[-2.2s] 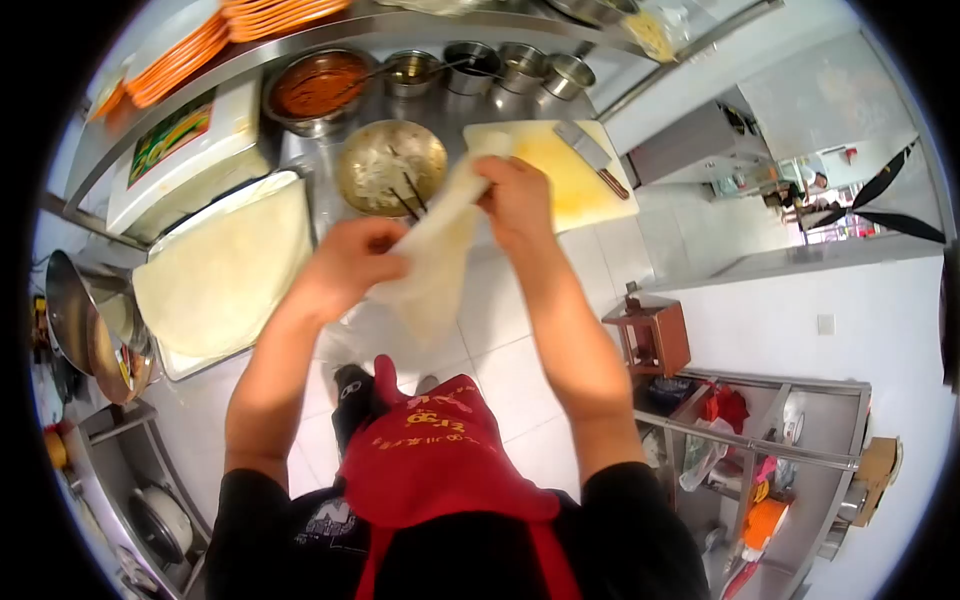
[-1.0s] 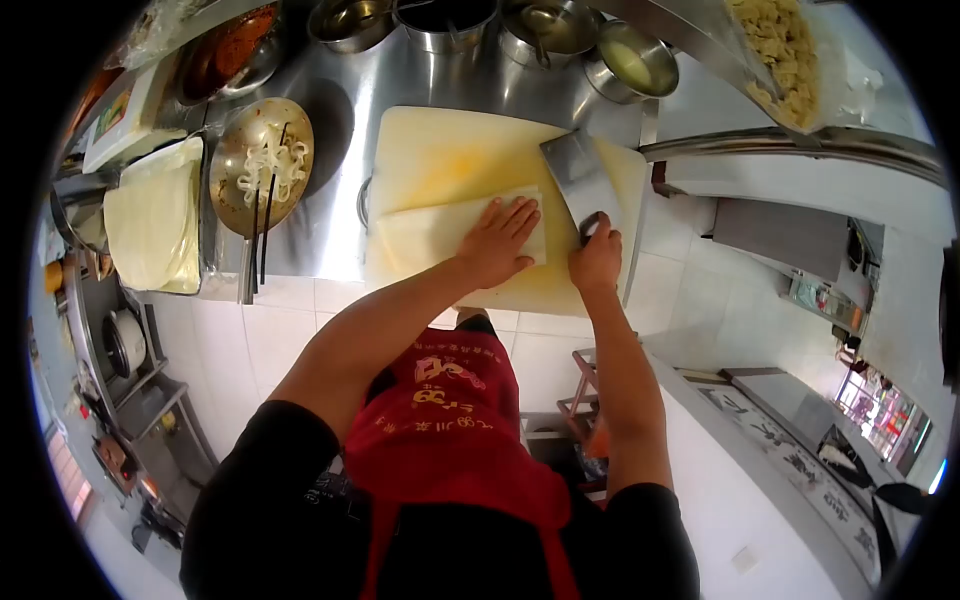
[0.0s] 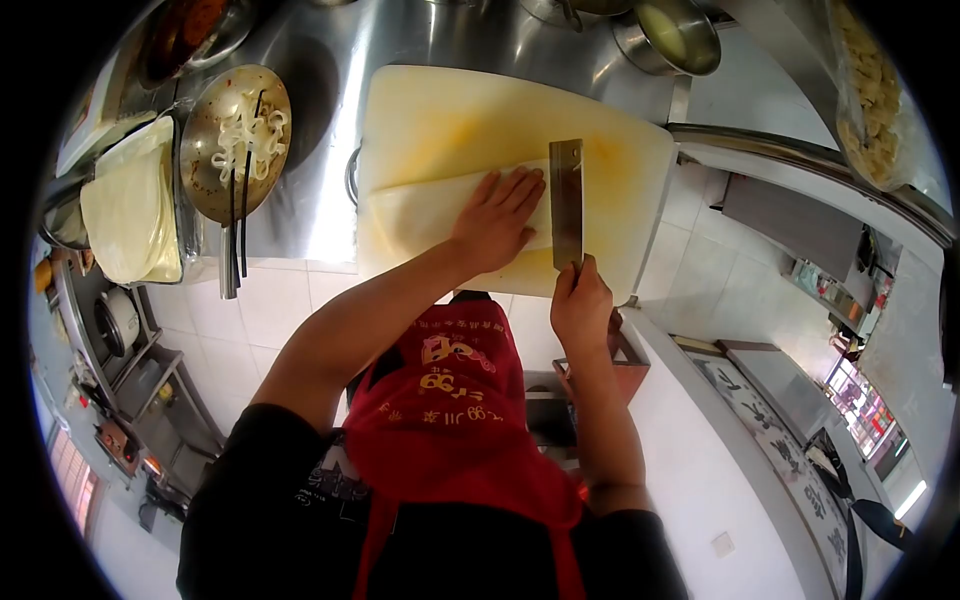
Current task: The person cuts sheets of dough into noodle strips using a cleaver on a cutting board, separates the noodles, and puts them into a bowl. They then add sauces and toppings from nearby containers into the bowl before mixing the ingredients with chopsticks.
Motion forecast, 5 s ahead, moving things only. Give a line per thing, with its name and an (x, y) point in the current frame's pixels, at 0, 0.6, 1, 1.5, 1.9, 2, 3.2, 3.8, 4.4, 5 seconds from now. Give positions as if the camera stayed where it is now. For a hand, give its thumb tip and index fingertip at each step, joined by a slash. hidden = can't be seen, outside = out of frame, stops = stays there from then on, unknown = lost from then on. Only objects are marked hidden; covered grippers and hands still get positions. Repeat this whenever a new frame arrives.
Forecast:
steel cleaver: (567, 207) (565, 200) (583, 169) (555, 202) (575, 163) (567, 194) (537, 211) (522, 208) (539, 157) (512, 189)
right hand: (569, 268)/(573, 269) (564, 260)/(571, 268) (576, 233)/(584, 240) (560, 260)/(570, 262) (567, 222)/(576, 232) (568, 255)/(578, 262) (547, 266)/(559, 270) (538, 260)/(553, 264) (538, 207)/(552, 214) (526, 242)/(542, 247)

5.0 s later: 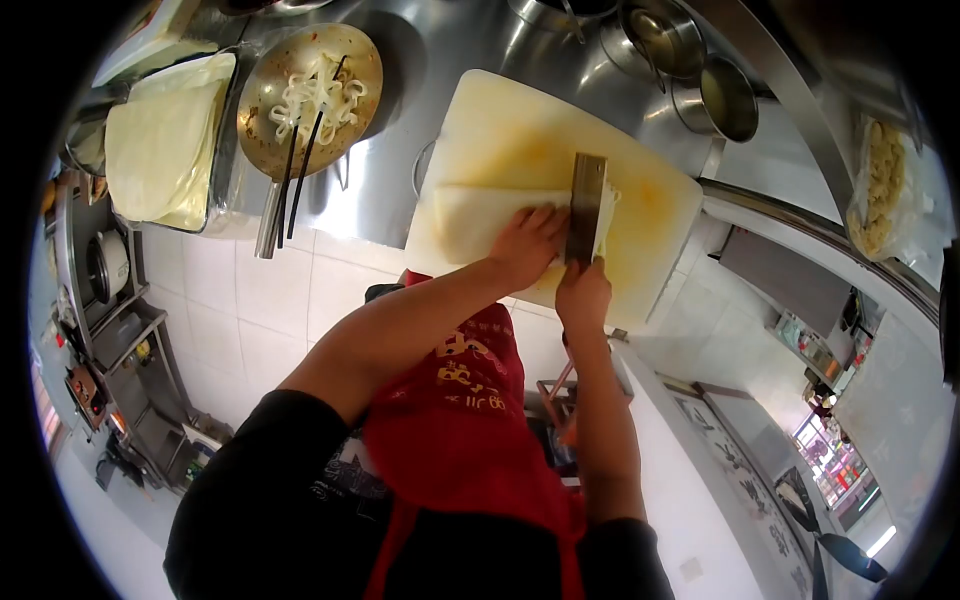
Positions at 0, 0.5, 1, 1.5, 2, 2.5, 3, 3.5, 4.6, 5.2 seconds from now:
steel cleaver: (585, 211) (581, 230) (597, 188) (570, 217) (571, 229) (562, 208) (586, 242) (649, 299) (575, 193) (650, 236)
bunch of cut noodle strips: (609, 214) (609, 214) (609, 214) (609, 214) (609, 214) (609, 214) (558, 189) (606, 210) stops
left hand: (551, 257)/(564, 222) (549, 253)/(559, 218) (544, 259)/(557, 226) (542, 252)/(551, 222) (539, 251)/(547, 219) (536, 254)/(544, 222) (543, 241)/(547, 200) (590, 250)/(595, 229) (519, 260)/(531, 231) (559, 266)/(574, 235)
right hand: (573, 260)/(585, 267) (572, 283)/(582, 286) (576, 243)/(587, 251) (559, 274)/(571, 275) (561, 283)/(573, 288) (556, 261)/(567, 266) (568, 295)/(581, 300) (612, 345)/(619, 343) (558, 250)/(571, 256) (618, 294)/(626, 301)

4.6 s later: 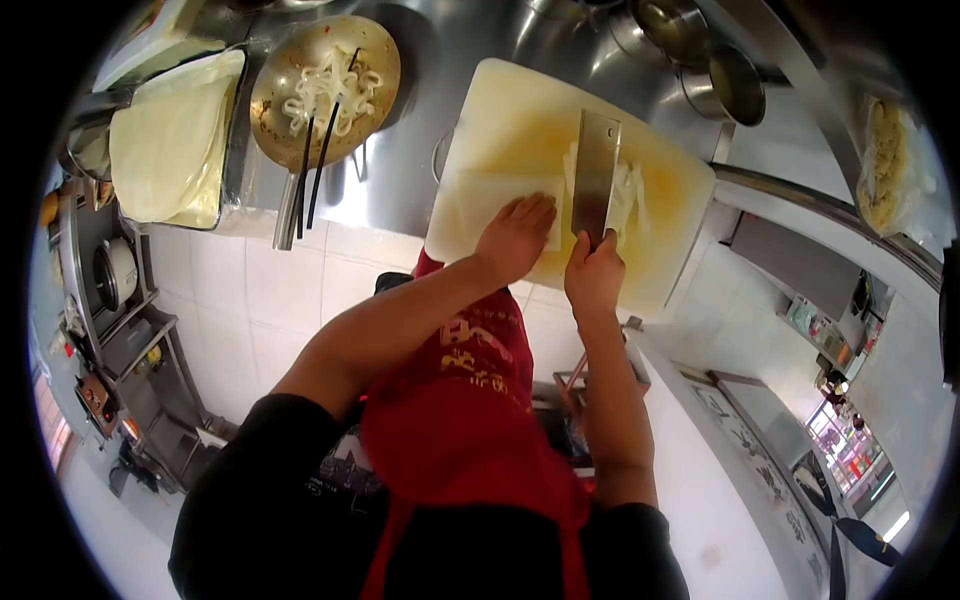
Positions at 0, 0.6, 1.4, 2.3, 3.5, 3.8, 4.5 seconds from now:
steel cleaver: (595, 177) (672, 216) (572, 183) (582, 178) (552, 165) (552, 201) (544, 193)
left hand: (542, 245)/(552, 215) (581, 250)/(594, 219) (538, 234)/(551, 205) (532, 242)/(543, 211) (521, 231)/(529, 199) (522, 235)/(526, 201) (513, 241)/(518, 206)
right hand: (581, 233)/(593, 239) (644, 274)/(651, 280) (565, 236)/(578, 240) (566, 234)/(578, 241) (544, 213)/(560, 218) (548, 255)/(562, 258) (540, 250)/(554, 253)

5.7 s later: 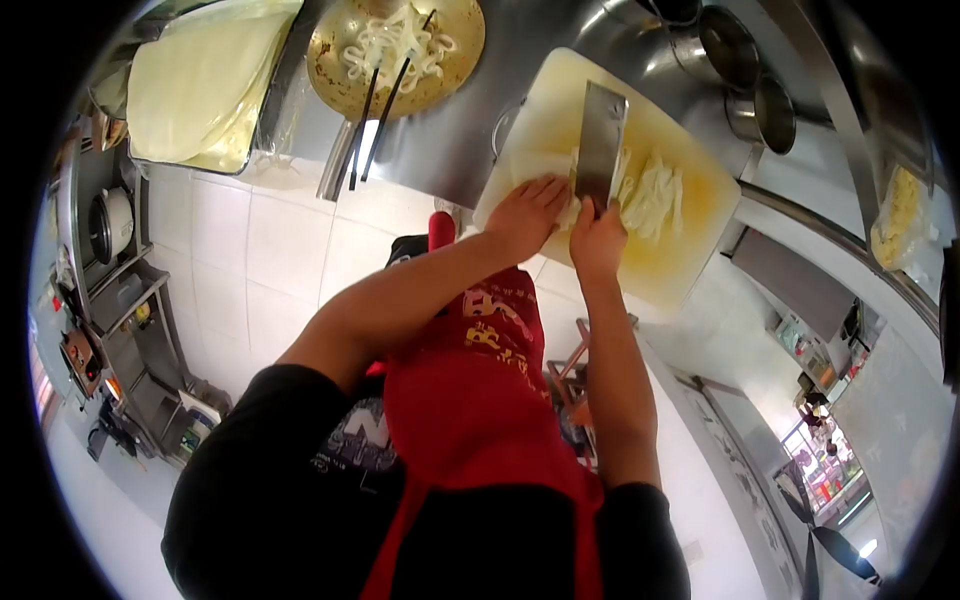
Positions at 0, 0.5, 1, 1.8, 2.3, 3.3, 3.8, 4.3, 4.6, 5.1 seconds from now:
steel cleaver: (600, 145) (578, 183) (572, 191) (566, 195) (568, 180) (554, 198) (560, 152) (552, 190) (565, 191) (545, 188)
folded dough sheet: (537, 175) (535, 174) (532, 172) (528, 172) (530, 173) (521, 171) (520, 166) (521, 169) (528, 175) (517, 168)
left hand: (555, 228)/(568, 192) (550, 223)/(560, 189) (548, 224)/(553, 190) (542, 224)/(548, 192) (537, 226)/(541, 194) (531, 220)/(534, 194) (523, 214)/(531, 187) (517, 210)/(528, 188) stops
right hand: (587, 202)/(599, 207) (572, 235)/(584, 238) (567, 246)/(580, 249) (562, 247)/(575, 251) (563, 238)/(575, 242) (552, 253)/(568, 253) (547, 210)/(563, 213) (546, 245)/(559, 249) (554, 247)/(568, 251) (541, 240)/(556, 242)

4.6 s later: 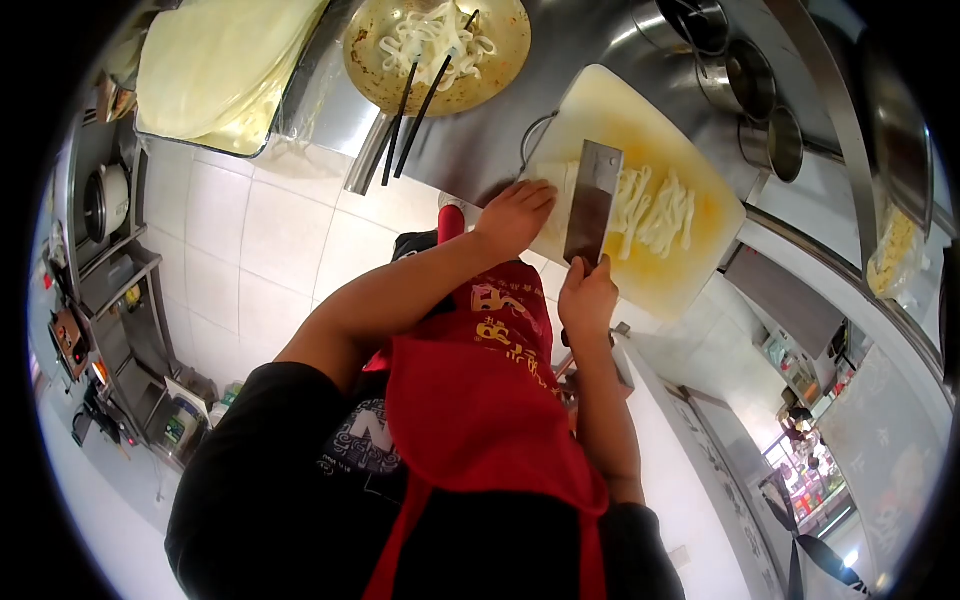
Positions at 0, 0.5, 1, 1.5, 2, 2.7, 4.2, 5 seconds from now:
steel cleaver: (593, 206) (571, 200) (573, 190) (585, 146) (561, 187) (713, 260) (706, 225) (706, 225)
metal bowl with long handle: (437, 48) (437, 48) (437, 48) (437, 48) (437, 48) (437, 48) (438, 38) (458, 53)
bunch of cut noodle strips: (653, 208) (653, 208) (653, 208) (653, 208) (653, 208) (653, 208) (650, 210) (674, 217)
left hand: (541, 221)/(555, 200) (538, 220)/(552, 201) (535, 216)/(553, 196) (531, 216)/(549, 200) (530, 210)/(544, 187) (557, 189)/(535, 173) (367, 198)/(352, 179) (399, 155)/(392, 175)
right hand: (578, 258)/(590, 263) (564, 250)/(577, 253) (563, 242)/(574, 247) (570, 200)/(584, 208) (554, 241)/(566, 243) (695, 289)/(697, 293) (639, 190)/(657, 169) (704, 235)/(714, 197)

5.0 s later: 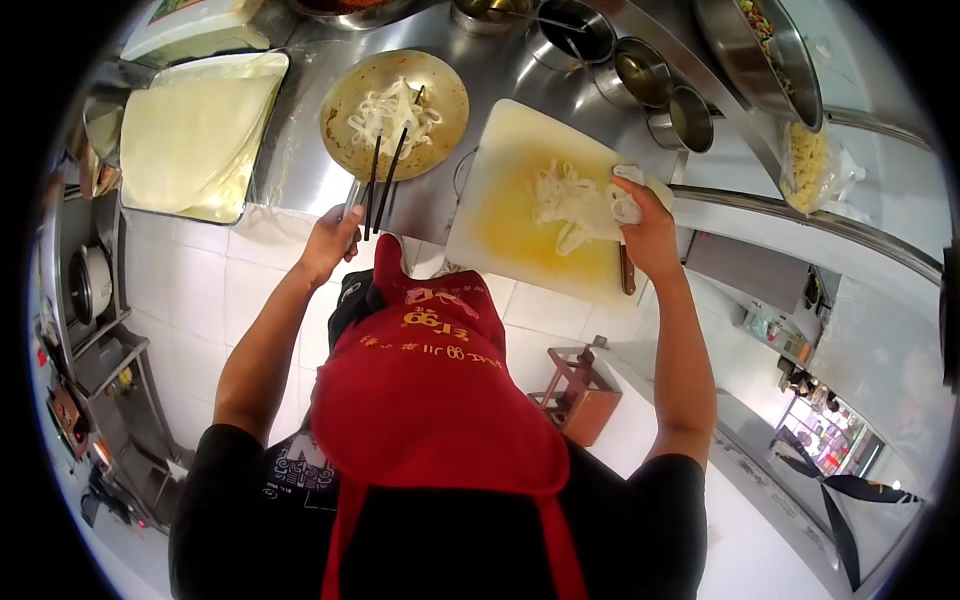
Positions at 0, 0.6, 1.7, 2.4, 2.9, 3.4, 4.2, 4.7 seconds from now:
metal bowl with long handle: (394, 115) (406, 122) (418, 130) stops
bunch of cut noodle strips: (585, 206) (562, 205) (516, 60) (410, 136) (414, 135) (419, 137) (403, 136) (410, 130)
left hand: (360, 205)/(357, 224) (384, 218)/(380, 234) (363, 223)/(361, 234) (371, 221)/(366, 243) (371, 222)/(366, 241) (380, 224)/(376, 241) (380, 227)/(377, 236) (381, 223)/(378, 231)
right hand: (618, 214)/(616, 180) (573, 205)/(579, 183) (541, 35)/outside (485, 159)/(493, 140) (451, 114)/(455, 94) (531, 201)/(542, 181) (695, 56)/(710, 42) (570, 192)/(599, 183)

